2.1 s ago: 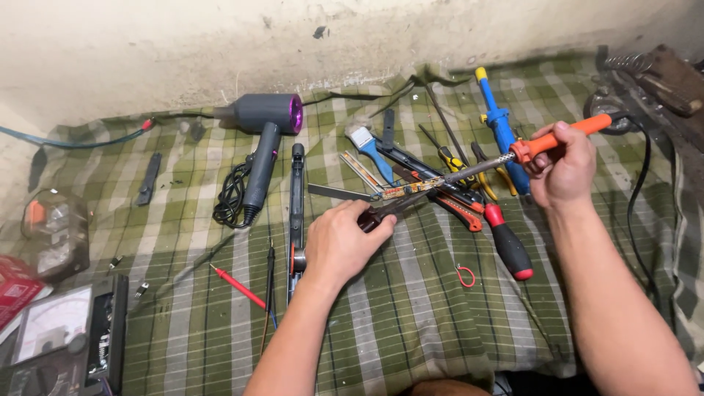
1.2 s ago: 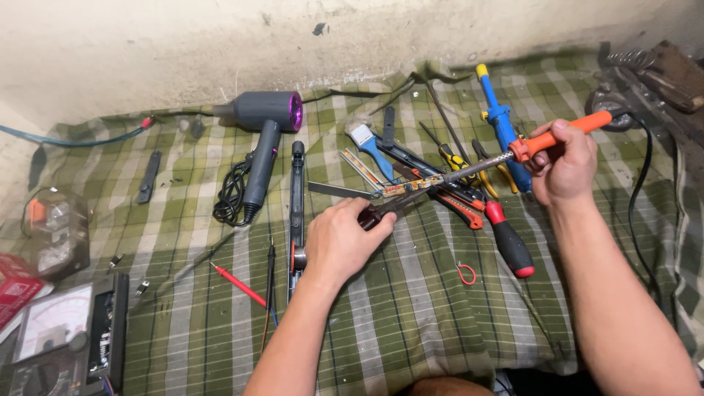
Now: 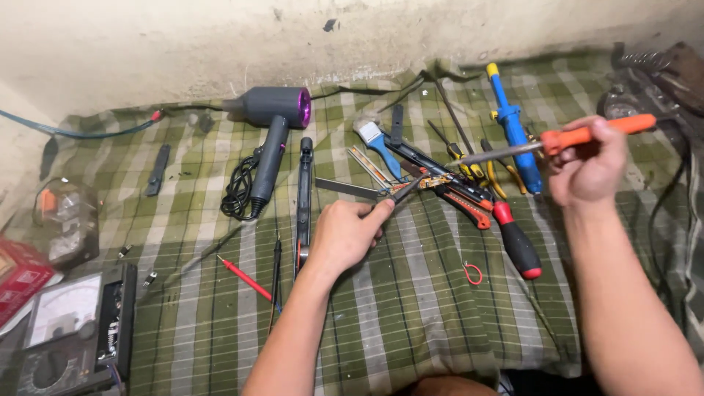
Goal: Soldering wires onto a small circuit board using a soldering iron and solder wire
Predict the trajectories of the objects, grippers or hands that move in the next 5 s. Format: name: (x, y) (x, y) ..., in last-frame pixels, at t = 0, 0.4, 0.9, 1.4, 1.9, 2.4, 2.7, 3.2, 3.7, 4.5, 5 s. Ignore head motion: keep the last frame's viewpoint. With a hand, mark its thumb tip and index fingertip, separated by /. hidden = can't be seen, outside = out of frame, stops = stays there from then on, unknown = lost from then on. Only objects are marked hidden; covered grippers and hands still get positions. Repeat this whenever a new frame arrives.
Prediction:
orange soldering iron: (552, 142) (534, 149) (532, 149) (534, 151) (672, 101) outside (702, 88) hidden hidden (703, 82) (691, 75)
dark brown long-nose pliers: (396, 198) (396, 200) (399, 201) (398, 198) (401, 198) (397, 216) (400, 222) (387, 237) (384, 232) (386, 206) (391, 197)
left hand: (392, 200)/(383, 238) (392, 204)/(376, 243) (394, 205)/(366, 242) (392, 204)/(377, 241) (394, 204)/(372, 240) (400, 216)/(377, 237) (402, 224)/(377, 234) (389, 253)/(361, 249) (381, 243)/(359, 247) (389, 214)/(369, 224) (391, 207)/(374, 223)
right hand: (598, 124)/(573, 132) (574, 128)/(553, 138) (572, 129)/(548, 137) (570, 128)/(550, 138) (699, 111)/(699, 108) outside outside (694, 114)/(692, 91) outside/(682, 98) outside outside

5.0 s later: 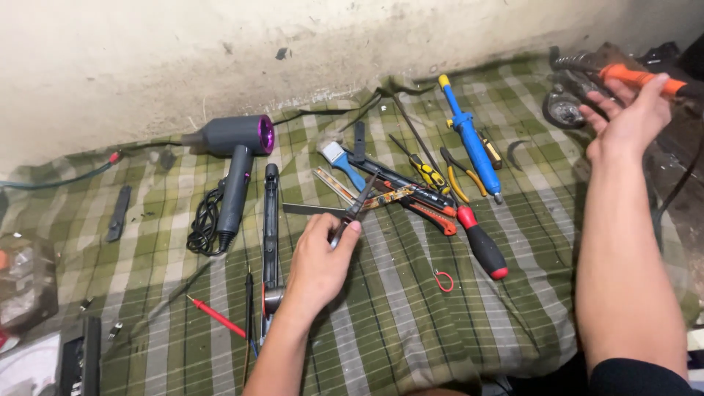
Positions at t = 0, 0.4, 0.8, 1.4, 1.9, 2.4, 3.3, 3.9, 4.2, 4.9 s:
orange soldering iron: (614, 74) (601, 84) stops
dark brown long-nose pliers: (347, 219) (357, 205) (335, 205) (454, 140) (395, 171) stops
narrow circuit board: (387, 197) (387, 197) (387, 197) (387, 197) (369, 204) (370, 222) (368, 235) (380, 228) (380, 223) (361, 198)
dark gray flat metal plate: (312, 210) (312, 210) (312, 210) (312, 210) (281, 214) (278, 215) (277, 249) (284, 249) (286, 252) (281, 273)
left hand: (355, 225)/(341, 243) (359, 224)/(360, 227) (384, 249)/(364, 203) (321, 229)/(318, 204) (330, 234)/(332, 206) (344, 236)/(343, 222) (353, 249)/(347, 235) (355, 248)/(353, 242) (358, 242)/(353, 245) (344, 228)/(342, 235)
right hand: (665, 76)/(632, 76) (583, 96)/(553, 98) (362, 211)/(364, 208) (461, 139)/(483, 140) (392, 206)/(385, 197) (387, 225)/(381, 212) (382, 231)/(370, 223) (428, 149)/(430, 157) (447, 156)/(449, 149) (432, 165)/(426, 153)

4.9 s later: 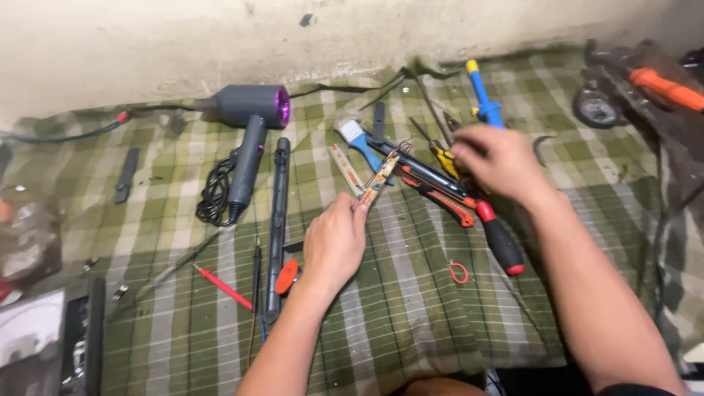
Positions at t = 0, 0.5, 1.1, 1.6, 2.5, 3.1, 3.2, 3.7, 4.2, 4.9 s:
narrow circuit board: (381, 178) (373, 166) (363, 160) stops
orange and black utility knife: (443, 201) (439, 157) hidden hidden hidden hidden hidden hidden hidden hidden
left hand: (362, 207)/(359, 215) (358, 201)/(354, 207) (350, 195)/(349, 199) (348, 193)/(349, 197) stops
right hand: (457, 150)/(451, 137) (435, 171)/(442, 149) (401, 202)/(379, 181) (392, 206)/(373, 186) (392, 218)/(367, 193) (394, 218)/(366, 193) (395, 213)/(370, 185) (393, 210)/(373, 184) (386, 215)/(363, 188) (390, 217)/(366, 190)

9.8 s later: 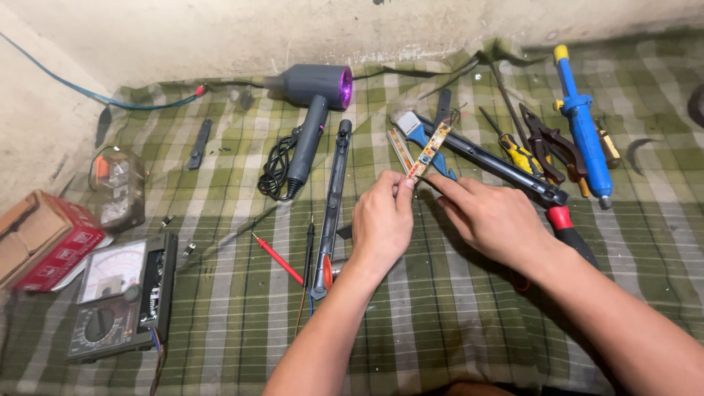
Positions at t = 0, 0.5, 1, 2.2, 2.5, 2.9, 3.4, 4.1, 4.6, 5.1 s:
narrow circuit board: (429, 151) (426, 150) (426, 151) (426, 151) (425, 152) (432, 183) (434, 195) (442, 201) (446, 194) (446, 193)
orange and black utility knife: hidden hidden hidden hidden hidden (514, 150) hidden hidden hidden (574, 238)
left hand: (407, 184)/(409, 189) (404, 181)/(409, 187) (404, 182)/(406, 187) (404, 182)/(407, 187) (406, 184)/(407, 187) (415, 206)/(407, 223) (417, 220)/(411, 217) (422, 219)/(417, 214) (447, 204)/(445, 197) (439, 195)/(442, 194)
right hand: (443, 203)/(431, 181) (447, 201)/(436, 177) (444, 205)/(429, 180) (442, 206)/(423, 181) (452, 201)/(440, 175) (511, 166)/(519, 140) (467, 218)/(471, 217) (463, 197)/(462, 193) (455, 200)/(452, 197) (454, 202)/(450, 194)

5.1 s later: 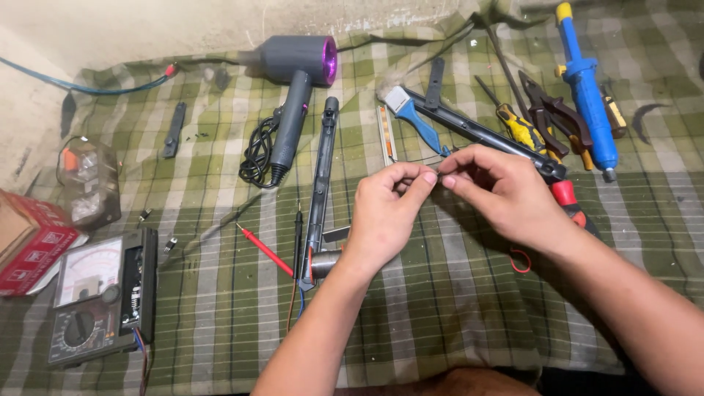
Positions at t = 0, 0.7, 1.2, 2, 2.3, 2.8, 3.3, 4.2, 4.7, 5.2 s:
narrow circuit board: (438, 173) (440, 171) (445, 167) (441, 168) (432, 182) (422, 197) (419, 199) (419, 200) (428, 190) (431, 193)
left hand: (430, 175)/(434, 174) (432, 179)/(438, 179) (437, 181)/(442, 178) (433, 192)/(437, 189) (426, 193)/(425, 178) (411, 209)/(412, 197) (410, 208)/(412, 198) (409, 208)/(412, 196) (409, 208)/(412, 195) (425, 211)/(428, 200)
right hand: (446, 182)/(442, 174) (446, 181)/(445, 174) (452, 181)/(450, 173) (441, 184)/(433, 182) (449, 175)/(443, 170) (432, 198)/(433, 193) (433, 201)/(432, 196) (432, 202)/(435, 199) (450, 187)/(450, 174) (442, 186)/(435, 179)

